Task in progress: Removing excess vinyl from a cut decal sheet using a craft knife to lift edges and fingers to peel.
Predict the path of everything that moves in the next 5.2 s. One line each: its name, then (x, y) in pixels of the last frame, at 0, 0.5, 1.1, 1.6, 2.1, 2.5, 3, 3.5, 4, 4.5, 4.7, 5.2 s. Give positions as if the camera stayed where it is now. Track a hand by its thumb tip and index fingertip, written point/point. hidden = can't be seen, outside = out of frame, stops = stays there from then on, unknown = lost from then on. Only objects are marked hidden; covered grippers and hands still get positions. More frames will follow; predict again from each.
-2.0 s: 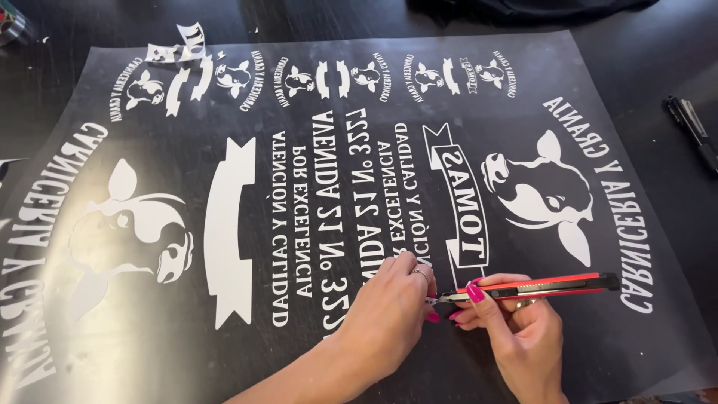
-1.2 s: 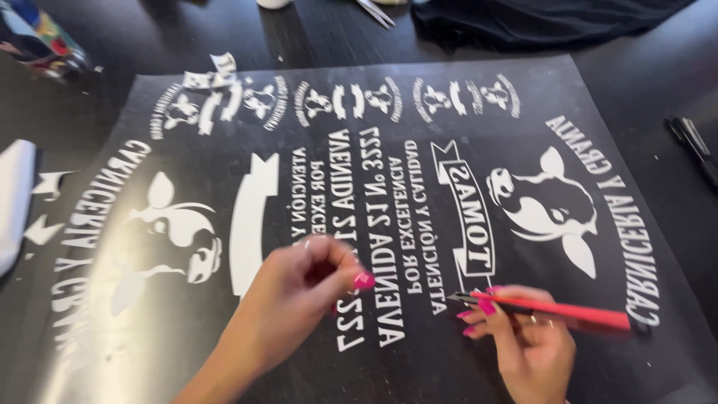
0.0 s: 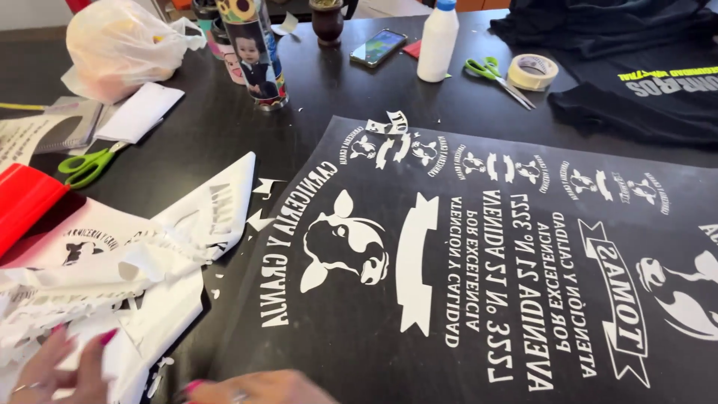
red and black craft knife: hidden (515, 204) (493, 182) (492, 184) (490, 184) (495, 185) (493, 184) (496, 183) (497, 183) (496, 183) (494, 183) (503, 184)
clear decal sheet with white cow logos: (522, 269) (509, 261) (519, 266) stops
left hand: (104, 342)/(62, 329) (319, 380)/(325, 348) (418, 215)/(418, 190) (418, 217)/(424, 193) (430, 216)/(436, 192) (430, 218)/(431, 195) (430, 219)/(432, 195) (430, 220)/(431, 197) (429, 218)/(432, 196) (430, 218)/(433, 196) (432, 217)/(435, 197) (433, 203)/(430, 204)
right hand: outside/(196, 384) (478, 208)/(470, 216) (466, 184)/(473, 187) (466, 185)/(471, 187) (463, 186)/(466, 189) (468, 184)/(472, 187) (466, 184)/(470, 188) (468, 184)/(472, 187) (470, 185)/(474, 188) (469, 184)/(472, 188) (468, 183)/(471, 187) (476, 180)/(478, 184)

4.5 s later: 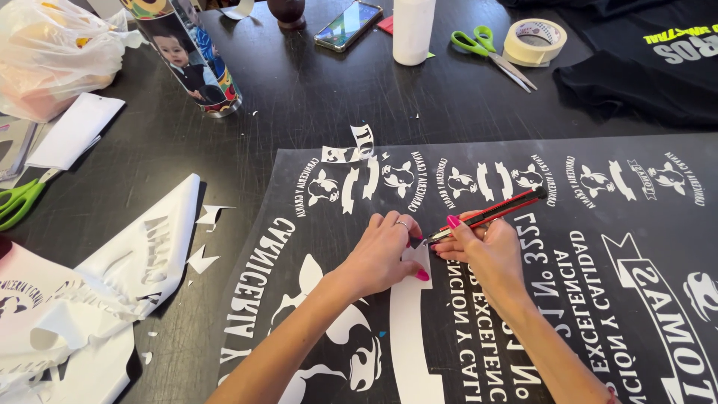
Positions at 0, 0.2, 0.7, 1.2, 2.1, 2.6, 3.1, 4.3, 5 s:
red and black craft knife: (490, 213) (488, 215) (499, 215) (479, 217) (638, 198) (536, 403) (536, 400) (530, 386) outside
left hand: (416, 271)/(416, 239) (418, 271)/(418, 241) (416, 250)/(414, 250) (402, 244)/(397, 245) outside/(402, 388) outside outside outside outside
right hand: (457, 221)/(461, 220) (455, 222)/(459, 221) (465, 216)/(468, 216) (445, 227)/(450, 225) (604, 205)/(611, 179) outside outside (479, 387)/(478, 383) (511, 400)/(504, 384)

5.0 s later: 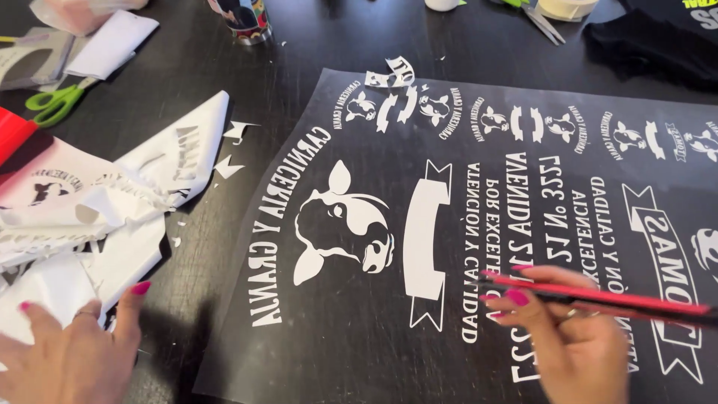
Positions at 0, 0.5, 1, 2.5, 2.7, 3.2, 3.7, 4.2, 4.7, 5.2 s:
red and black craft knife: (606, 300) (514, 158) (518, 159) (511, 155) (510, 154) (499, 160) (517, 153) (437, 269) (413, 245) (412, 247)
left hand: (132, 282)/(94, 300) (410, 217)/(411, 178) (422, 225)/(407, 161) (420, 226)/(403, 163) (422, 226)/(403, 164) (419, 203)/(431, 181) (426, 194)/(423, 194) (426, 184)/(428, 196) (433, 196)/(429, 195) (426, 196)/(436, 193)
right hand: (514, 290)/(508, 281) (475, 159)/(483, 160) (477, 168)/(473, 176) (472, 161)/(472, 169) (470, 162)/(472, 170) (464, 168)/(464, 173) (500, 142)/(489, 152) (456, 258)/(445, 226) (421, 239)/(421, 209) (422, 238)/(425, 208)

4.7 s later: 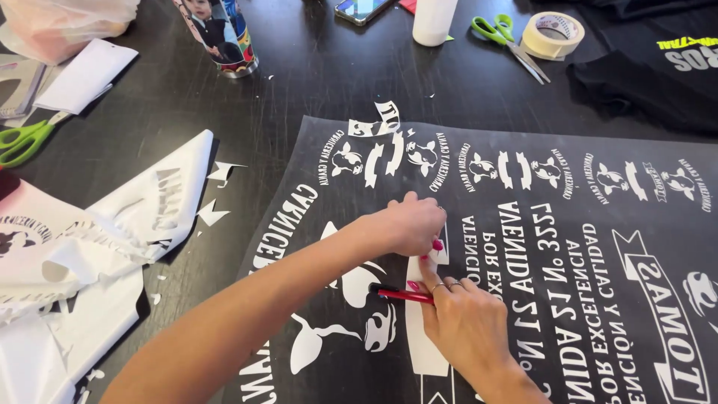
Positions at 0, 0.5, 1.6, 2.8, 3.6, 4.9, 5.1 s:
red and black craft knife: (417, 297) (416, 300) (401, 324) (404, 345) (424, 364) (412, 386) (414, 384)
long curved white vinyl strip: (417, 275) (418, 275) (423, 291) (426, 306) (426, 321) (443, 316) (440, 309)
left hand: (434, 241)/(429, 239) (427, 243)/(437, 238) (425, 261)/(428, 247) (418, 295)/(411, 287) (415, 285)/(415, 291) (437, 332)/(428, 328) (417, 327)/(424, 311)
right hand: (425, 290)/(424, 259) (427, 289)/(428, 259) (413, 316)/(420, 279) (413, 350)/(424, 294) (431, 372)/(426, 311) (427, 389)/(425, 341) (427, 394)/(441, 380)

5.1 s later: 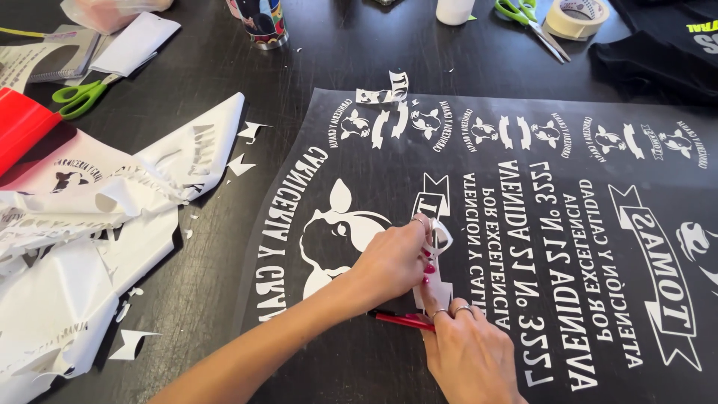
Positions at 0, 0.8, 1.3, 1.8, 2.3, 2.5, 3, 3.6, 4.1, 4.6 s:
red and black craft knife: (415, 322) (415, 343) (416, 352) (422, 337) (418, 347) (422, 379) (456, 260) (453, 264) (451, 263) (527, 229)
long curved white vinyl strip: (438, 247) (460, 265) (447, 259) (449, 254) (467, 277) (448, 310) (435, 323) (426, 263) (415, 249) (103, 273)
left hand: (416, 262)/(423, 248) (430, 292)/(444, 276) (426, 271)/(443, 261) (424, 263)/(446, 254) (429, 295)/(462, 288) (422, 326)/(437, 316) (414, 344)/(419, 349) (434, 270)/(420, 259) (416, 249)/(416, 244) (95, 296)/(75, 283)
right hand: (427, 330)/(440, 318) (424, 352)/(429, 302) (431, 359)/(432, 296) (429, 344)/(435, 288) (424, 358)/(434, 301) (446, 374)/(435, 337) (433, 282)/(471, 278) (443, 283)/(471, 285) (436, 280)/(471, 283) (509, 218)/(472, 229)

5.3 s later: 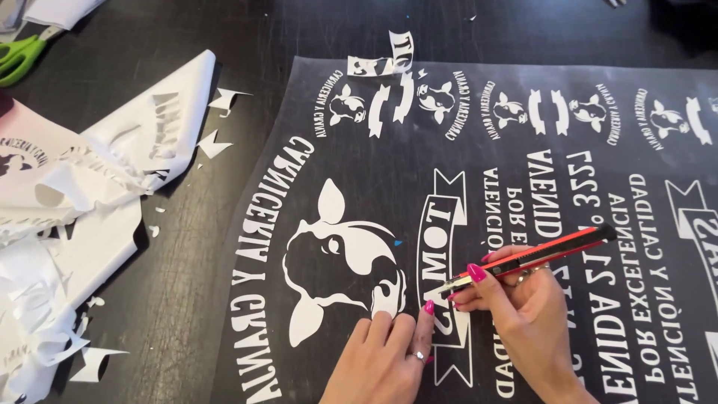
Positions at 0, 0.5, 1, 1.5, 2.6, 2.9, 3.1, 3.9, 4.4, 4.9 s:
red and black craft knife: (527, 258) (516, 256) (525, 257) (577, 217) (532, 209) (527, 210) (536, 214) (546, 220) (541, 277) (531, 250)
left hand: (419, 327)/(431, 302) (414, 327)/(430, 298) (426, 298)/(428, 293) (401, 293)/(419, 297) (408, 295)/(419, 295) (409, 228)/(422, 225) (426, 233)/(432, 239) (428, 234)/(429, 242) (132, 254)/(100, 211) (374, 241)/(392, 228)
right hand: (475, 271)/(483, 266) (471, 266)/(470, 267) (472, 270)/(474, 269) (510, 221)/(513, 215) (475, 213)/(481, 217) (473, 217)/(473, 219) (488, 220)/(489, 220) (485, 222)/(493, 220) (476, 253)/(484, 234) (463, 249)/(454, 241)

